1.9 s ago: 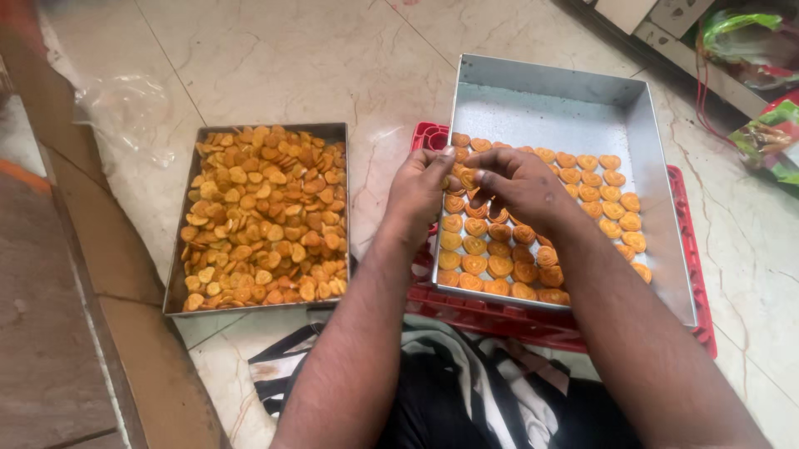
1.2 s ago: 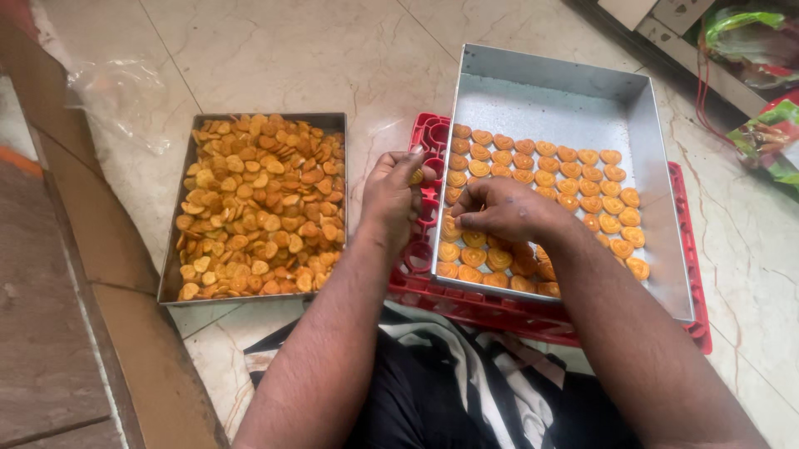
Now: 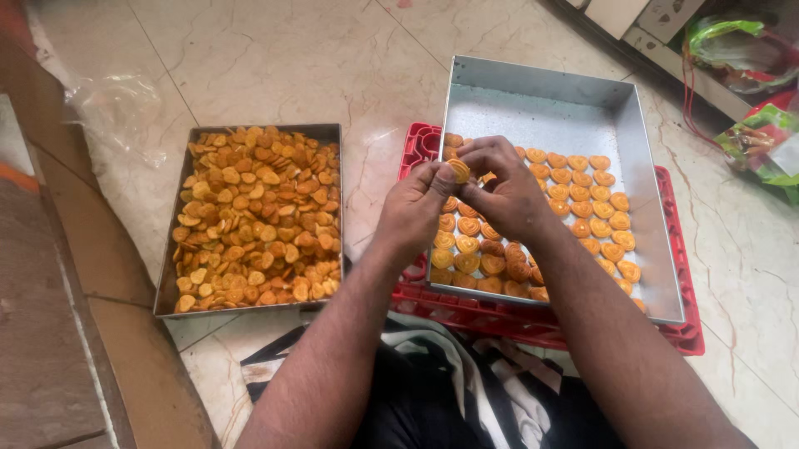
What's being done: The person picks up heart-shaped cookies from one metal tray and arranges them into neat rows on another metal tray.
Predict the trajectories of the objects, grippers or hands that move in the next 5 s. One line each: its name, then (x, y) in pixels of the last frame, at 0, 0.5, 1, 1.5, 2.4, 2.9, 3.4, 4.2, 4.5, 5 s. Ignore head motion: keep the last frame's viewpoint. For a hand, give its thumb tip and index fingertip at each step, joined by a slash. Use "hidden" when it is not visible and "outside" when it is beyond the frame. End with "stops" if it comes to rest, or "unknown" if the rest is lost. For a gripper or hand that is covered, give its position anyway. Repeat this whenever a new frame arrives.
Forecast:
heart-shaped cookie: (458, 171) (487, 155) (471, 234) (468, 239) stops
heart-shaped cookie: hidden hidden hidden hidden (431, 205) (498, 240) (494, 242) stops
left hand: (450, 169)/(462, 174) (457, 171)/(460, 193) (432, 163)/(439, 184) (434, 158)/(441, 179) (372, 159)/(405, 141) (413, 154)/(421, 146) (414, 152)/(422, 149) (315, 160)/(310, 170) (285, 245)/(243, 236) (285, 265)/(257, 265)
right hand: (450, 186)/(458, 168) (497, 151)/(491, 149) (481, 226)/(477, 222) (477, 237)/(470, 226) (435, 218)/(438, 196) (509, 236)/(508, 226) (502, 235)/(502, 231) (502, 234)/(502, 229) (506, 242)/(506, 239) (498, 253)/(497, 250)

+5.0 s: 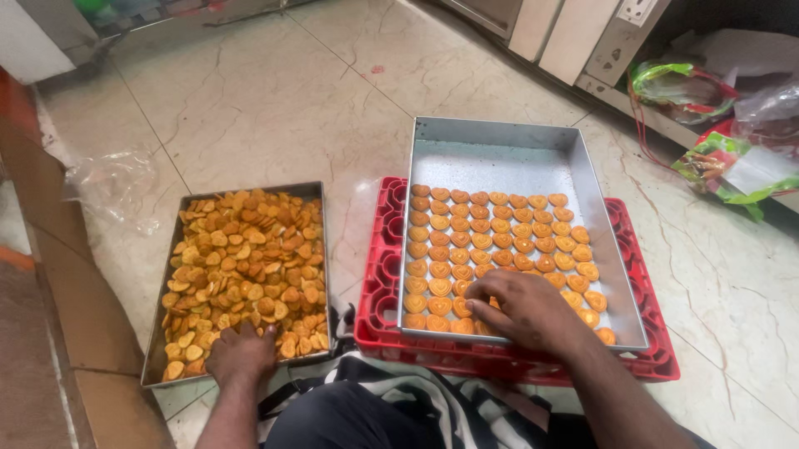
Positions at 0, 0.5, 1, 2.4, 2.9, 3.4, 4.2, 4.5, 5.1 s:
handful of heart-shaped cookies: hidden hidden hidden (496, 260) (437, 256) (385, 253) (389, 256) stops
heart-shaped cookie: hidden hidden hidden hidden (503, 269) (493, 270) (487, 294) stops
left hand: (273, 327)/(246, 329) (264, 322)/(247, 328) (268, 313)/(239, 319) (520, 259)/(505, 269) (499, 260)/(493, 267) (384, 223)/(391, 200) (392, 226)/(397, 203) (393, 225)/(398, 202) (406, 224)/(407, 202)
right hand: (471, 302)/(472, 299) (474, 308)/(474, 302) (474, 306)/(474, 301) (496, 279)/(510, 240) (494, 280)/(506, 271) (495, 269)/(506, 255) (496, 288)/(491, 279) (496, 292)/(491, 285) (489, 299)/(486, 287)

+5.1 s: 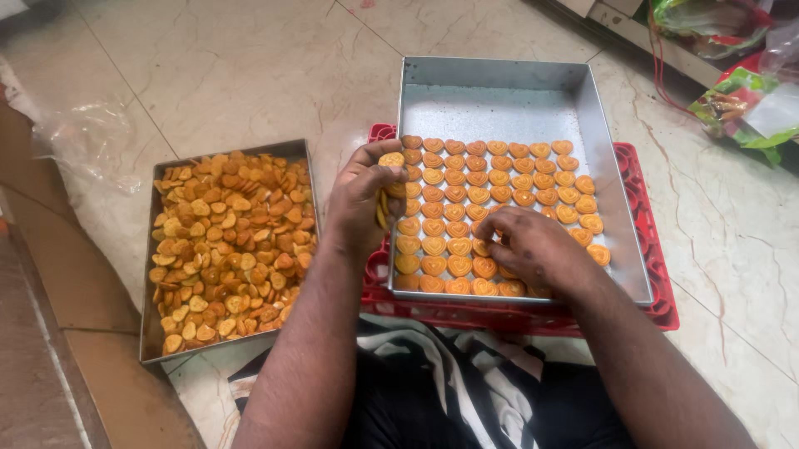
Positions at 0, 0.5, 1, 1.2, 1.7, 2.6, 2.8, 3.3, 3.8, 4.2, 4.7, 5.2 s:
handful of heart-shaped cookies: (383, 206) (444, 212) (467, 250) (435, 233) (417, 225) (417, 228) (447, 238) hidden hidden hidden hidden (444, 238)
heart-shaped cookie: (391, 160) (469, 198) (500, 224) (506, 199) (508, 243) stops
heart-shaped cookie: hidden hidden hidden (447, 220) (427, 208) (430, 212) (464, 231) (494, 243) (545, 220) (534, 235) (534, 246) (534, 248)
left hand: (395, 169)/(397, 144) (475, 202)/(466, 183) (496, 217)/(486, 204) (461, 177)/(462, 180) (429, 164)/(429, 169) (430, 166)/(431, 173) (442, 172)/(467, 191) (487, 208)/(480, 219) (454, 171)/(457, 196) (469, 180)/(460, 198) (470, 180)/(463, 197) (457, 177)/(448, 196)
right hand: (486, 248)/(484, 236) (490, 221)/(487, 204) (496, 236)/(486, 214) (510, 214)/(504, 198) (517, 237)/(519, 231) (511, 243)/(515, 234) (493, 246)/(497, 235) (478, 258)/(481, 232) (555, 215)/(545, 203) (541, 236)/(542, 226) (541, 241)/(541, 235) (541, 245)/(540, 240)

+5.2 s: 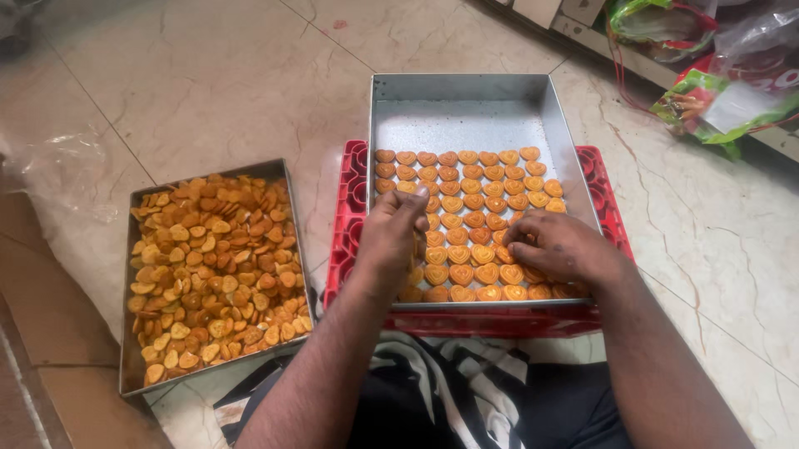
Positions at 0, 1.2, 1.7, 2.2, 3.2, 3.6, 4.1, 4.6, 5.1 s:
handful of heart-shaped cookies: (416, 247) hidden hidden hidden (444, 238) (450, 240) (438, 251) (436, 256) (442, 249)
heart-shaped cookie: hidden (478, 234) (544, 224) (530, 247) hidden hidden (533, 249) stops
heart-shaped cookie: hidden hidden hidden hidden (439, 229) (476, 239) (609, 201) (558, 244) (555, 249)
left hand: (424, 187)/(417, 206) (464, 207)/(469, 223) (471, 218)/(467, 229) (463, 212)/(459, 223) (424, 192)/(433, 199) (466, 215)/(456, 207) (456, 208)/(451, 213) stops
right hand: (512, 248)/(511, 243) (496, 238)/(487, 216) (558, 228)/(550, 214) (534, 248)/(529, 234) (454, 258)/(459, 222) (467, 248)/(480, 229) (605, 203)/(592, 180) (565, 246)/(555, 237) (560, 241)/(550, 233)

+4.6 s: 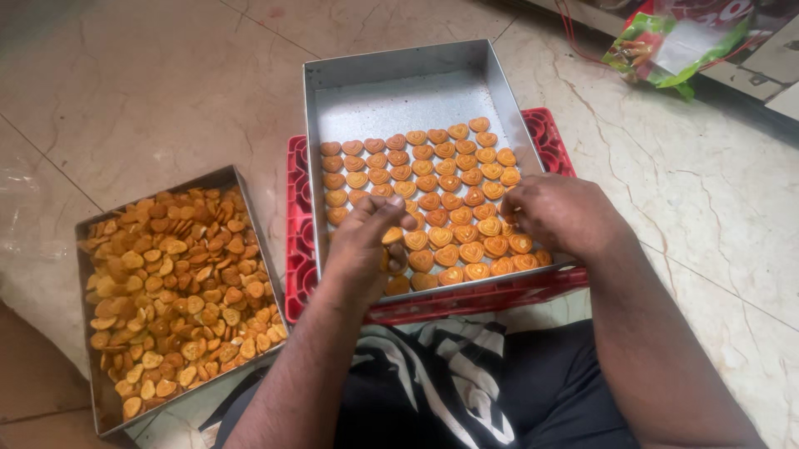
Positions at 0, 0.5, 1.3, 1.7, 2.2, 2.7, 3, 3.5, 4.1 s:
heart-shaped cookie: (392, 236) (392, 236) (387, 231) (357, 214) (321, 193) (338, 185) (355, 179) (353, 204) (344, 235)
left hand: (398, 198)/(395, 208) (399, 198)/(401, 208) (388, 195)/(388, 202) (333, 172)/(357, 180) (268, 168)/(308, 171) (316, 172)/(329, 181) (324, 178)/(328, 185) (262, 187)/(300, 190) (233, 186)/(284, 181)
right hand: (520, 220)/(510, 211) (515, 215)/(505, 208) (503, 223)/(498, 212) (390, 245)/(382, 205) (319, 196)/(323, 191) (338, 190)/(343, 173) (357, 186)/(355, 159) (361, 200)/(355, 189) (348, 236)/(350, 226)

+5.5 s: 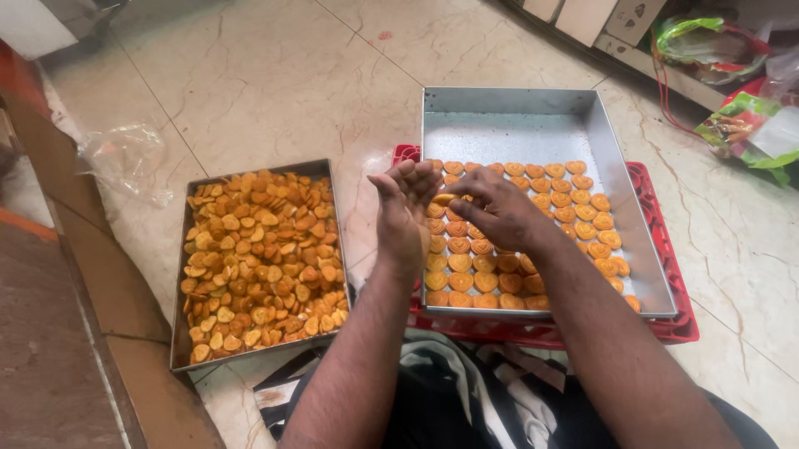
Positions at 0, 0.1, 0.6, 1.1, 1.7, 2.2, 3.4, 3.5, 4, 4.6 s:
heart-shaped cookie: (444, 198) (460, 206) (463, 239) (459, 243) (453, 245) (453, 245) (453, 245) (453, 245) (453, 245) hidden
handful of heart-shaped cookies: hidden hidden hidden hidden hidden hidden (236, 266) (241, 269) (462, 192) (477, 223)
left hand: (371, 182)/(414, 160) (370, 179)/(414, 165) (373, 175)/(416, 168) (385, 173)/(423, 171) (292, 238)/(263, 239) (294, 294)/(264, 298) (238, 255)/(237, 262) (243, 254)/(236, 262) (459, 170)/(476, 184) (486, 225)/(487, 244)
right hand: (447, 211)/(442, 202) (462, 205)/(459, 194) (467, 239)/(464, 229) (466, 244)/(462, 236) (492, 258)/(489, 244) (486, 267)/(486, 255) (485, 267)/(485, 254) (484, 267)/(484, 253) (494, 245)/(492, 228) (490, 234)/(482, 219)

